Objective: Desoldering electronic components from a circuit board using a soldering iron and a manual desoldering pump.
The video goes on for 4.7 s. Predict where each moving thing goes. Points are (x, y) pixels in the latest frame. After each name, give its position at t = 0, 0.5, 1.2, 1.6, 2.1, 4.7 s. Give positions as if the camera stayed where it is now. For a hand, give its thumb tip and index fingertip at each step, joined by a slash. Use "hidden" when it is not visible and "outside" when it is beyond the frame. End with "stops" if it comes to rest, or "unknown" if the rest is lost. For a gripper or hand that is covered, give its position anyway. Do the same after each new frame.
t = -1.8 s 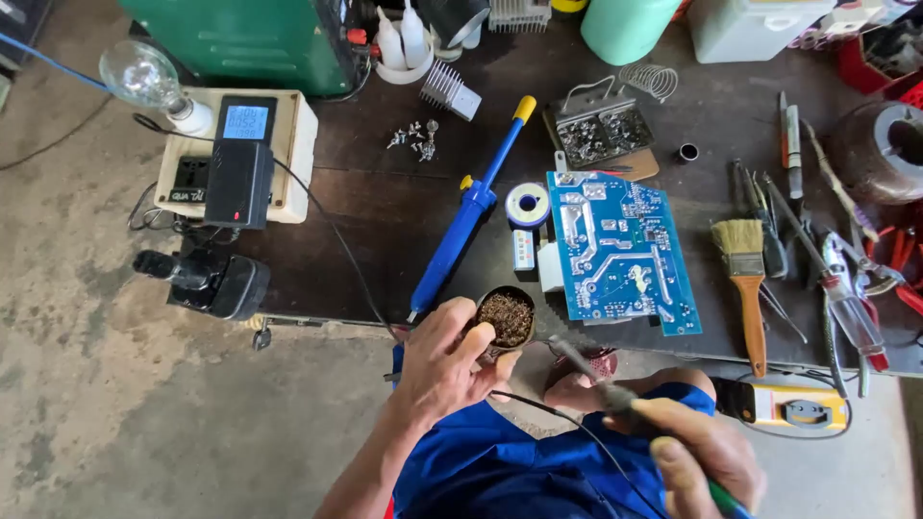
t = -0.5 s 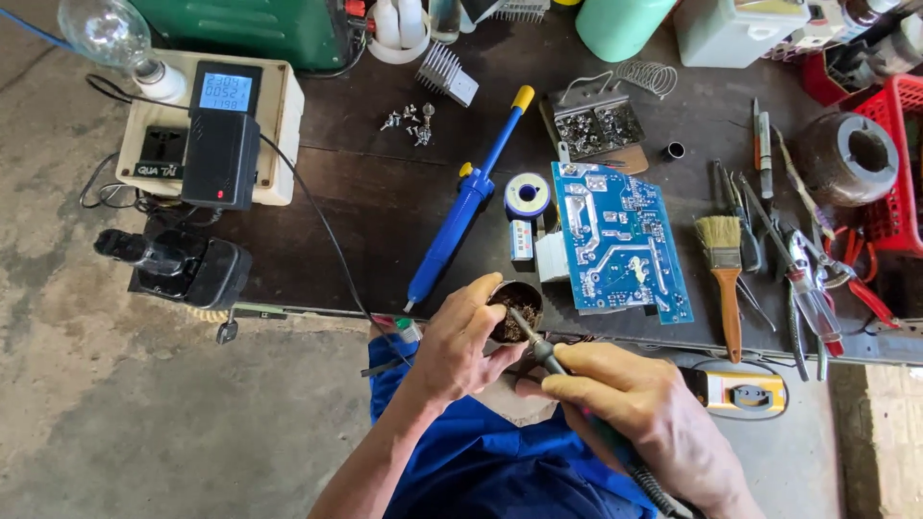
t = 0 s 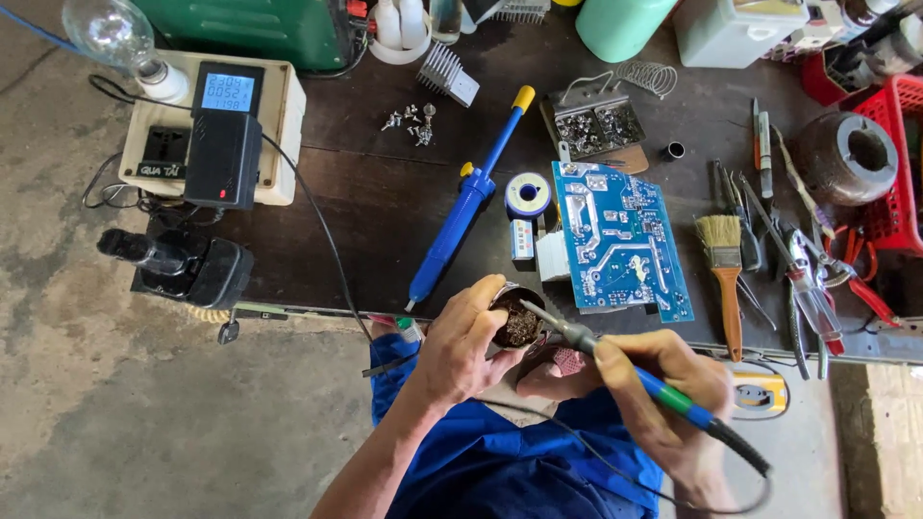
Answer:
blue and green soldering iron: (637, 376) (678, 392) (678, 412) (613, 433) (730, 318) (682, 141)
small round tin of brass wool: (516, 319) (511, 309) (506, 300) (527, 336) (300, 365) hidden
left hand: (528, 340)/(501, 320) (531, 336)/(501, 311) (529, 330)/(496, 299) (515, 351)/(504, 349) (327, 364)/(291, 368) unknown
right hand: (606, 351)/(607, 343) (645, 362)/(636, 369) (681, 411)/(664, 396) (596, 442)/(600, 422) (751, 334)/(733, 304) (643, 119)/(642, 132)

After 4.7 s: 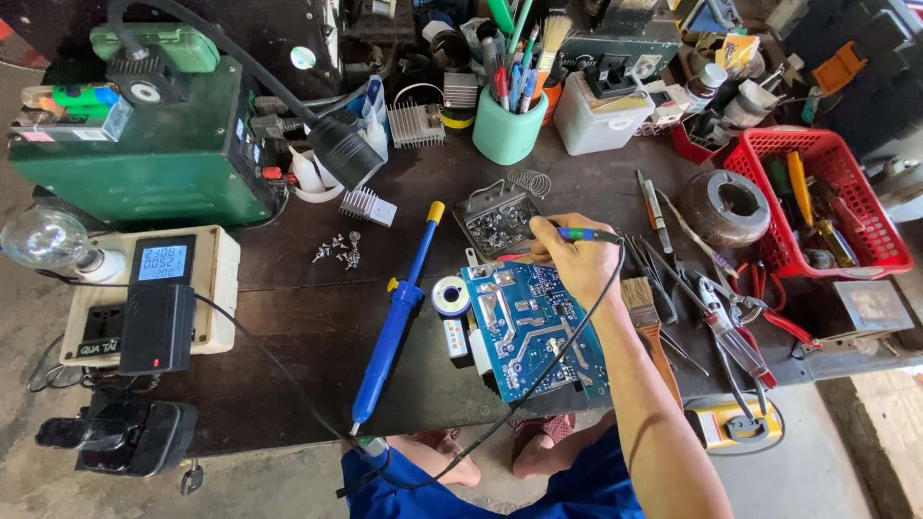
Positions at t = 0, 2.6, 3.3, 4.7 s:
blue and green soldering iron: (565, 234) (599, 270) (639, 386) (640, 394)
blue and yellow desoldering pump: (407, 297) (407, 297) (406, 303) (443, 399)
right hand: (527, 223)/(533, 230) (582, 249)/(566, 254) (605, 371)/(617, 385) (598, 393)/(615, 396)

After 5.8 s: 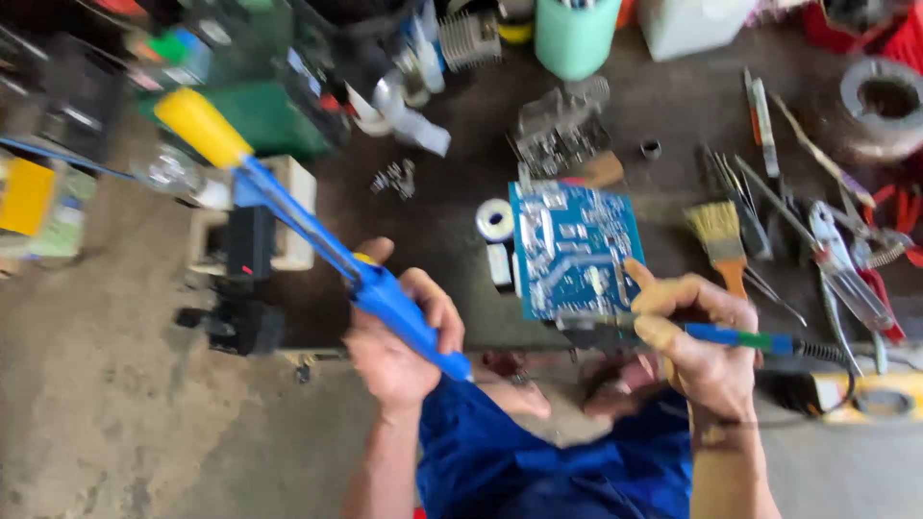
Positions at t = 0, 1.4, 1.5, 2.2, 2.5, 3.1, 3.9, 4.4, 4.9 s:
blue and green soldering iron: (678, 333) (664, 326) (656, 331) (641, 328) (642, 328) (641, 328) (639, 331) (743, 334) (701, 318)
blue and yellow desoldering pump: (375, 291) (426, 269) (424, 269) (434, 279) (437, 271) (464, 251) (460, 248) (299, 330) (429, 477)
left hand: (354, 326)/(387, 248) (390, 310)/(447, 220) (387, 309)/(446, 219) (408, 318)/(454, 230) (398, 316)/(459, 220) (423, 289)/(486, 206) (434, 280)/(479, 222) (282, 363)/(342, 303) (445, 474)/(436, 489)
right hand: (644, 315)/(647, 319) (622, 310)/(629, 306) (611, 317)/(620, 312) (598, 318)/(605, 309) (601, 315)/(604, 308) (598, 318)/(603, 308) (595, 319)/(601, 311) (745, 306)/(728, 313) (728, 315)/(696, 300)

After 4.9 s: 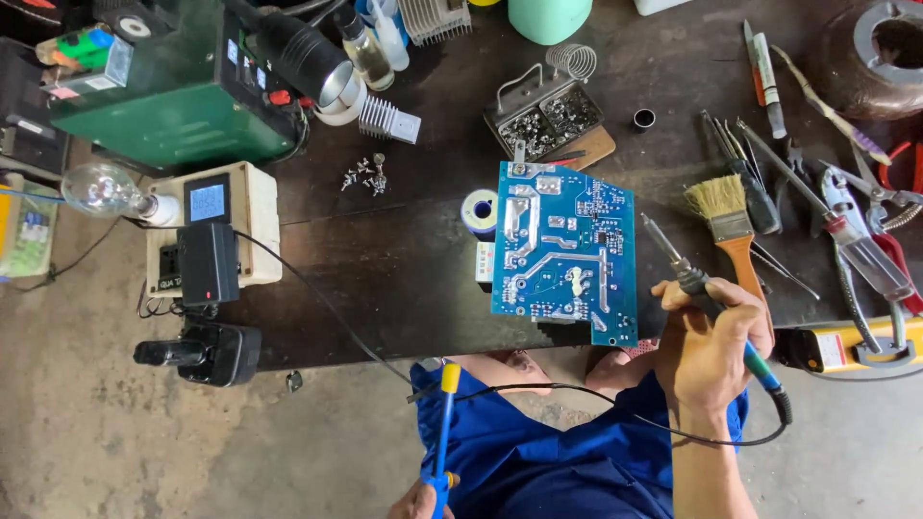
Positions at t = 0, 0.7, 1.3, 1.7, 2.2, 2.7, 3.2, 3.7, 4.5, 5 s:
blue and green soldering iron: (717, 313) (720, 343) (645, 334) (637, 341) (639, 338) (636, 337) (637, 342) (635, 344) (636, 336) (732, 325)
blue and yellow desoldering pump: (436, 483) (444, 411) (434, 476) (424, 369) (446, 328) (391, 326) (427, 259) (424, 278) (411, 236) (374, 413)
left hand: (452, 477)/(444, 493) (484, 411)/(465, 444) (451, 454)/(455, 457) (473, 358)/(477, 350) (493, 318)/(500, 319) (389, 367)/(423, 289) (380, 296)/(453, 212) (388, 327)/(448, 230) (375, 273)/(441, 202) (346, 421)/(401, 403)
right hand: (748, 311)/(709, 291) (705, 329)/(709, 326) (595, 313)/(612, 318) (586, 327)/(603, 323) (591, 327)/(607, 324) (585, 327)/(602, 321) (585, 329)/(599, 327) (583, 332)/(598, 329) (586, 325)/(598, 321) (712, 307)/(708, 309)

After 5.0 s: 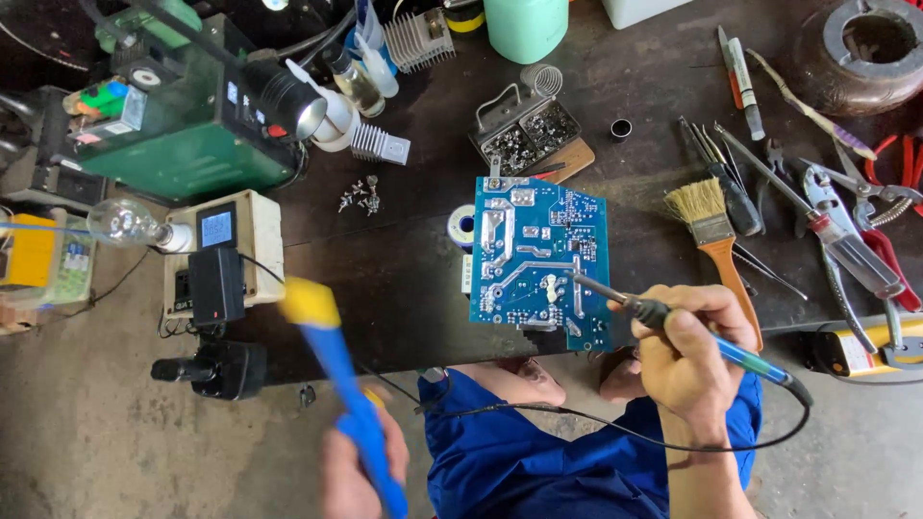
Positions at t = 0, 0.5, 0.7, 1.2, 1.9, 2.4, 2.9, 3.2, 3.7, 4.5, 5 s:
blue and green soldering iron: (692, 330) (684, 301) (686, 303) (682, 311) (683, 309) (685, 300) (688, 292) (686, 325) (712, 339) (626, 315) (623, 315)
blue and yellow desoldering pump: (363, 425) (419, 456) (436, 465) (428, 441) (429, 436) (411, 506) (302, 402) (312, 377) (332, 363) (449, 344) (447, 344)
right hand: (673, 313)/(669, 315) (704, 288)/(674, 280) (695, 286)/(687, 284) (681, 291)/(676, 295) (684, 301)/(679, 278) (698, 294)/(681, 316) (708, 318)/(692, 313) (686, 316)/(693, 310) (732, 321)/(700, 314) (578, 311)/(585, 299) (579, 315)/(586, 298)

